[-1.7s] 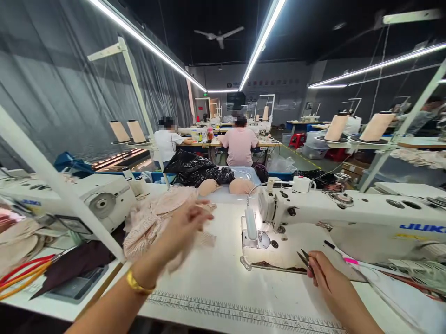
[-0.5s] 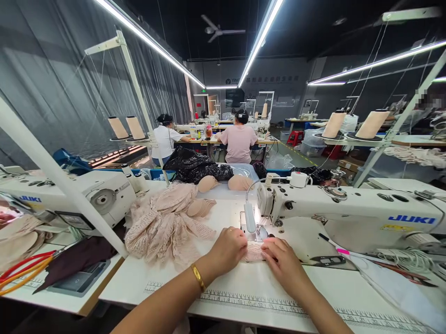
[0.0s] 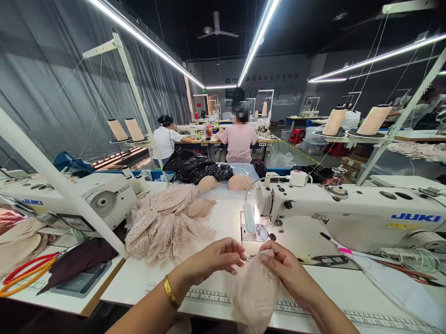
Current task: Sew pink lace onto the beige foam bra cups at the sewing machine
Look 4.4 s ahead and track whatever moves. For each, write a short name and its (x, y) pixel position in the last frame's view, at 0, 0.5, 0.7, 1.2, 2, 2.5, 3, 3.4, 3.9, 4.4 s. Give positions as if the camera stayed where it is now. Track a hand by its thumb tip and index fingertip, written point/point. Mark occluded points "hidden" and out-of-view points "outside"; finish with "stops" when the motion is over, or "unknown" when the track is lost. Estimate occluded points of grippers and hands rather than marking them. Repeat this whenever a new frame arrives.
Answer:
pink lace piece: (255, 290) (245, 283) (245, 285) (240, 279) (238, 286) (238, 239) (254, 248) (253, 248) (253, 249) (257, 248)
beige foam bra cup: (200, 208) (200, 208) (200, 208) (210, 222) (238, 260) (236, 241) (252, 247) (252, 245) stops
left hand: (245, 262)/(244, 257) (244, 248)/(233, 252) (244, 251)/(230, 256) unknown
right hand: (258, 252)/(258, 259) (259, 252)/(261, 262) (258, 246)/(258, 258) (256, 243)/(257, 243) (251, 256)/(250, 245) (256, 245)/(243, 238) unknown

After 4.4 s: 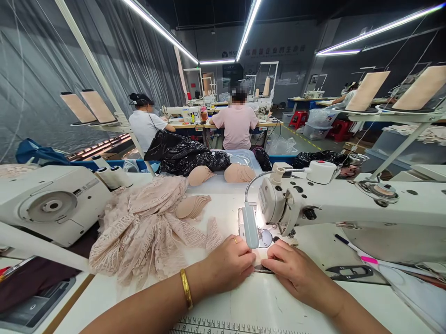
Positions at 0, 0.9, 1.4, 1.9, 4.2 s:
pink lace piece: (258, 259) (260, 258) (259, 256) (256, 257) (258, 291)
beige foam bra cup: (258, 262) (261, 261) (260, 261) (256, 264) (244, 312)
right hand: (278, 263)/(265, 269) (275, 254)/(260, 253) (276, 248)/(261, 247) (275, 251)/(264, 252) (283, 292)/(279, 252)

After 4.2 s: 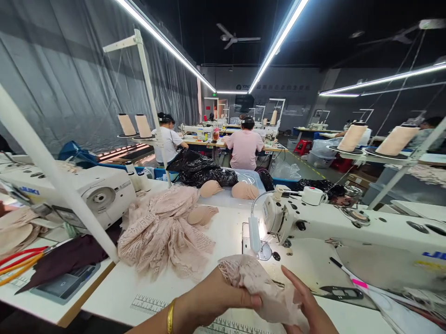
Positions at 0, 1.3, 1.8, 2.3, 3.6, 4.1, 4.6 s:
pink lace piece: (259, 287) (259, 281) (257, 286) (256, 287) (264, 282) (266, 281) (270, 270)
beige foam bra cup: (251, 280) (262, 269) (261, 272) (263, 273) (262, 270) (263, 267) (266, 264)
left hand: (268, 307)/(271, 290) (247, 280)/(256, 277) (240, 282)/(238, 281) (250, 287)/(248, 292) unknown
right hand: (280, 296)/(279, 262) (275, 271)/(261, 262) (273, 294)/(264, 273) (284, 277)/(278, 284) (280, 278)/(266, 278) (281, 277)/(269, 278) (282, 261)/(277, 265)

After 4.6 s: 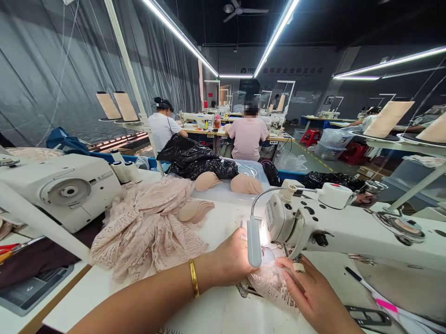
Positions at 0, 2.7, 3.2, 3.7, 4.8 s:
pink lace piece: (270, 283) (275, 275) (277, 275) (277, 275) (250, 247)
beige foam bra cup: (266, 275) (268, 269) (270, 270) (270, 267) (248, 234)
right hand: (285, 272)/(280, 275) (284, 266)/(277, 269) (285, 264)/(289, 286) (283, 272)/(274, 271) (274, 269)/(263, 265)

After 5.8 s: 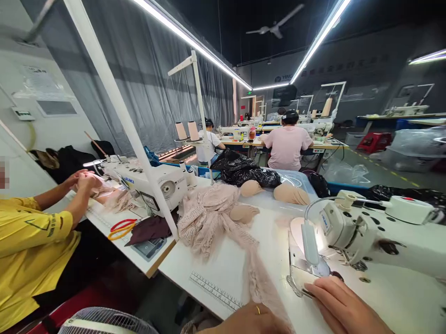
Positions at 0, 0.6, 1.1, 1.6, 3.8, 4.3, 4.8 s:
pink lace piece: (261, 283) (268, 315) (289, 303) (263, 306) hidden hidden (282, 287)
stack of beige foam bra cups: (291, 194) (291, 194) (291, 194) (291, 194) (285, 191) (266, 216) (265, 212)
left hand: outside/(284, 330) (251, 279)/(258, 271) (266, 325)/(263, 330) (245, 255)/(241, 270) (285, 183)/(283, 178) (272, 225)/(275, 223) (263, 234)/(258, 235)

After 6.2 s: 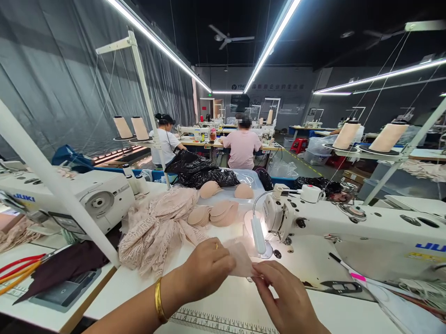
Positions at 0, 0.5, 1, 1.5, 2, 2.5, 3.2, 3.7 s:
pink lace piece: (238, 260) (251, 258) (255, 260) (256, 262) (257, 263) (260, 264) (259, 264) (258, 261)
beige foam bra cup: (237, 257) (254, 262) (257, 264) stops
left hand: (224, 262)/(226, 275) (246, 263)/(244, 270) (248, 261)/(249, 266) (252, 262)/(250, 268) (257, 266)/(249, 269) (263, 259)/(260, 254) (258, 252)/(257, 250) (247, 245)/(249, 251)
right hand: (259, 277)/(252, 269) (271, 262)/(264, 272) (276, 266)/(262, 267) (275, 268)/(262, 273) (275, 268)/(260, 269) (276, 261)/(264, 263) (275, 261)/(268, 267) (270, 260)/(263, 262)

